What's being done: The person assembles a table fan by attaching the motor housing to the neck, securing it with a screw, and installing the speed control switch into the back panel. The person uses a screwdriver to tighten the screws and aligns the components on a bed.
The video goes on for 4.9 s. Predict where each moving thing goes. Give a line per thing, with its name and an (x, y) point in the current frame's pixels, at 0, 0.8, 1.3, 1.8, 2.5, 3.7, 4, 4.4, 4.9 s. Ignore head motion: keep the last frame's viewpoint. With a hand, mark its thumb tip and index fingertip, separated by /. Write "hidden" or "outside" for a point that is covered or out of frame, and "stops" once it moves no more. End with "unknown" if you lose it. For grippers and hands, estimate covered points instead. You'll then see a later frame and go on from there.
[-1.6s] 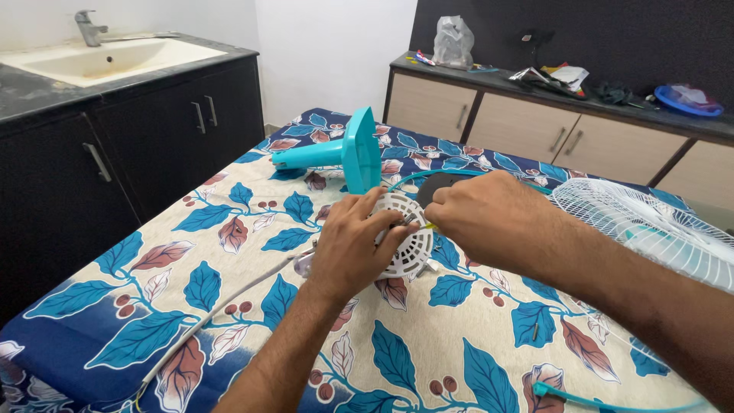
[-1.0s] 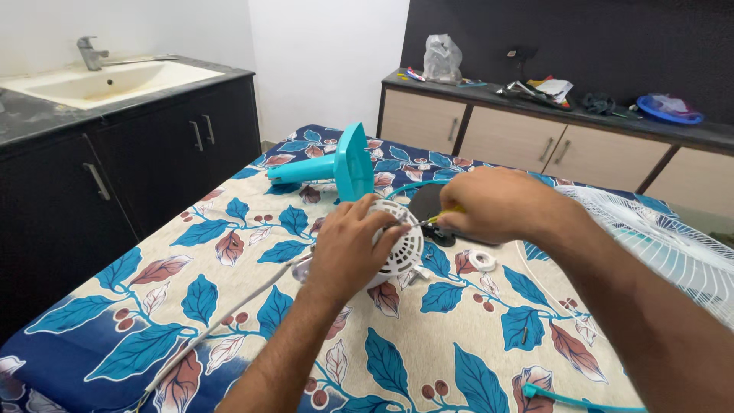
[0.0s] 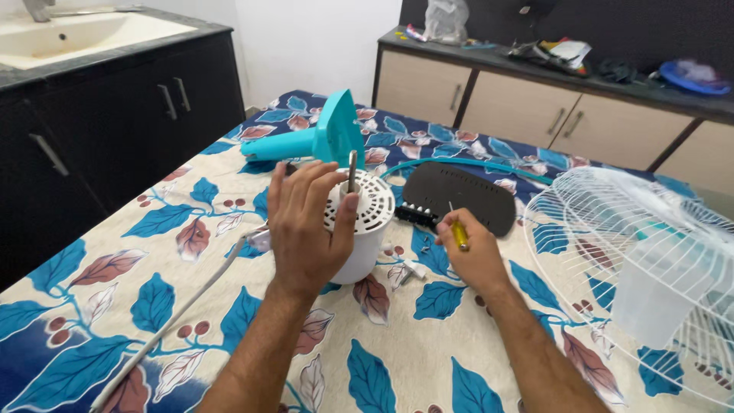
white fan motor housing: (353, 229) (351, 229) (349, 228) (345, 227) (256, 199) (351, 252) stops
yellow screwdriver: (459, 232) (507, 210) (544, 210) (536, 258) (521, 250) (444, 189) (474, 174) (445, 217) (485, 206)
black speed control switch: (414, 213) (414, 213) (414, 213) (414, 213) (414, 213) (426, 212) (451, 184) (452, 199) (463, 201)
left hand: (351, 197)/(342, 179) (374, 216)/(339, 176) (383, 218)/(337, 175) (386, 237)/(338, 176) (277, 200)/(222, 152) (380, 252)/(334, 194) (382, 257)/(335, 192) stops
right hand: (438, 224)/(441, 225) (490, 199)/(479, 205) (520, 188)/(516, 219) (520, 274)/(537, 284) (496, 259)/(513, 273) (441, 202)/(440, 197) (463, 179)/(470, 180) (440, 230)/(445, 215) (472, 209)/(478, 212)

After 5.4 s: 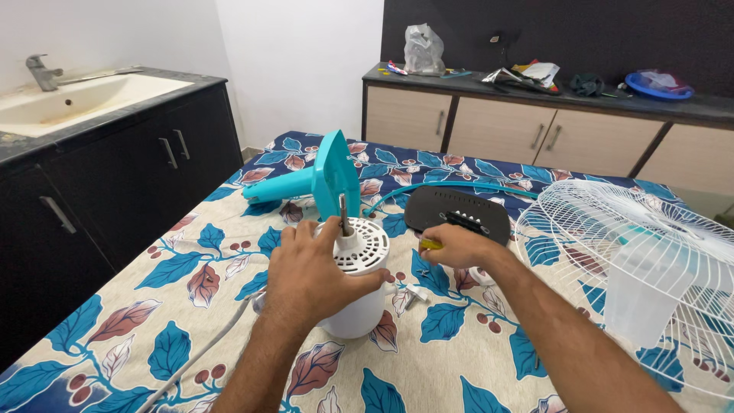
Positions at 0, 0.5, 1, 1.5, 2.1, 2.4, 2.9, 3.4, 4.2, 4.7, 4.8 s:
white fan motor housing: (353, 281) (345, 271) (364, 252) (362, 268) (350, 281) (313, 270) (237, 224) (317, 269) (334, 258) (327, 265) (329, 267)
yellow screwdriver: (431, 243) (488, 243) (466, 270) (457, 285) stops
left hand: (383, 280)/(337, 229) (369, 275)/(324, 227) (393, 269)/(364, 207) (400, 277)/(346, 216) (376, 299)/(327, 211) (338, 302)/(313, 228) (257, 269)/(251, 202) (339, 270)/(316, 212) (301, 251)/(280, 257) (306, 258)/(280, 282) (306, 259)/(279, 287)
right hand: (424, 257)/(423, 253) (471, 251)/(466, 253) (475, 286)/(469, 278) (470, 301)/(462, 280) (418, 360)/(414, 330) (426, 359)/(422, 335) (424, 355)/(423, 334) (424, 360)/(421, 339) (422, 359)/(425, 329) (426, 356)/(427, 331) (426, 361)/(426, 337)

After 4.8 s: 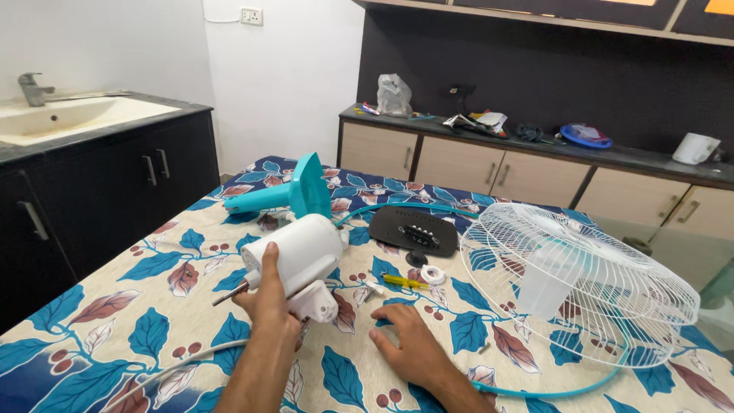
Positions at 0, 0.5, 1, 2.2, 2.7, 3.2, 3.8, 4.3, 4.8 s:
white fan motor housing: (294, 258) (279, 263) (279, 255) (293, 255) (264, 251) (266, 251) (260, 253) (252, 251) (258, 247)
teal fan base with neck: (294, 192) (294, 192) (294, 192) (311, 158) (415, 187) (424, 234) (426, 236) (420, 238) (404, 239)
left hand: (274, 248)/(249, 277) (275, 250)/(239, 290) (266, 274)/(268, 285) (299, 276)/(266, 234) (265, 255)/(229, 245) (268, 250)/(229, 251) (306, 301)/(297, 262) (310, 280)/(288, 248) (306, 285)/(294, 246)
right hand: (372, 336)/(373, 317) (374, 341)/(373, 325) (373, 313)/(374, 302) (322, 192)/(329, 196) (438, 228)/(448, 228) (454, 263)/(461, 268) (463, 258)/(466, 263) (457, 255)/(467, 269) (441, 263)/(447, 274)

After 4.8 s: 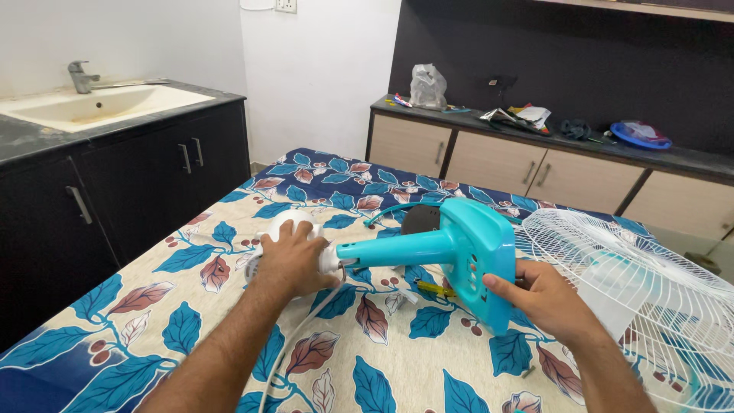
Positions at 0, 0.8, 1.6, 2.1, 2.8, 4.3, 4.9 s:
teal fan base with neck: (450, 252) (441, 256) (441, 253) (444, 251) (449, 248) (440, 230) (437, 230)
metal screw: hidden hidden hidden (354, 273) (358, 225) (341, 236) (340, 239)
left hand: (337, 291)/(325, 248) (343, 285)/(328, 240) (334, 287)/(341, 233) (335, 283)/(340, 230) (331, 284)/(330, 237) (333, 275)/(334, 215) (333, 273)/(336, 224)
right hand: (486, 278)/(491, 288) (491, 265)/(486, 258) (359, 290)/(351, 285) (354, 276)/(359, 276) (362, 221)/(359, 219) (356, 200)/(366, 202) (352, 200)/(363, 203)

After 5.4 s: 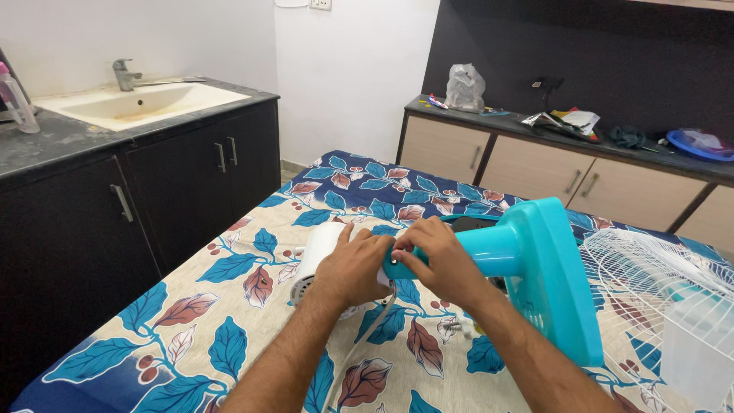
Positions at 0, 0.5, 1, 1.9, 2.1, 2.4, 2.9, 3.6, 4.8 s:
teal fan base with neck: (516, 262) (519, 261) (515, 259) (512, 267) (514, 268) (514, 283) (514, 269) (508, 253) (509, 250)
left hand: (385, 297)/(388, 251) (386, 293)/(387, 253) (385, 293)/(389, 249) (389, 295)/(390, 257) (390, 294)/(390, 256) (391, 292)/(390, 257) (388, 303)/(396, 265) (384, 289)/(387, 255) (382, 282)/(382, 250)
right hand: (394, 258)/(399, 251) (391, 263)/(397, 254) (391, 274)/(397, 261) (428, 319)/(431, 316) (395, 315)/(398, 301) (392, 304)/(394, 301) (416, 306)/(411, 306) (398, 270)/(392, 272) (396, 273)/(383, 272)

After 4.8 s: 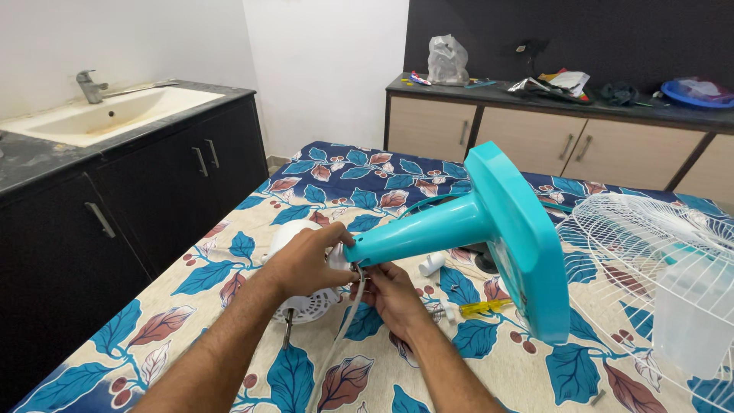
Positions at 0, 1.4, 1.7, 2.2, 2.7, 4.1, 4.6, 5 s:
teal fan base with neck: (484, 229) (481, 245) (479, 230) (464, 239) (477, 273) (471, 205) (466, 199) (463, 195)
left hand: (350, 278)/(348, 245) (351, 291)/(352, 247) (343, 281)/(343, 246) (342, 277)/(335, 240) (367, 286)/(352, 248) (373, 264)/(349, 253) (368, 263)/(345, 253) (369, 260)/(344, 248)
right hand: (370, 265)/(358, 266) (367, 266)/(359, 268) (366, 265)/(357, 261) (356, 254)/(345, 265) (362, 269)/(357, 272) (368, 258)/(357, 268) stops

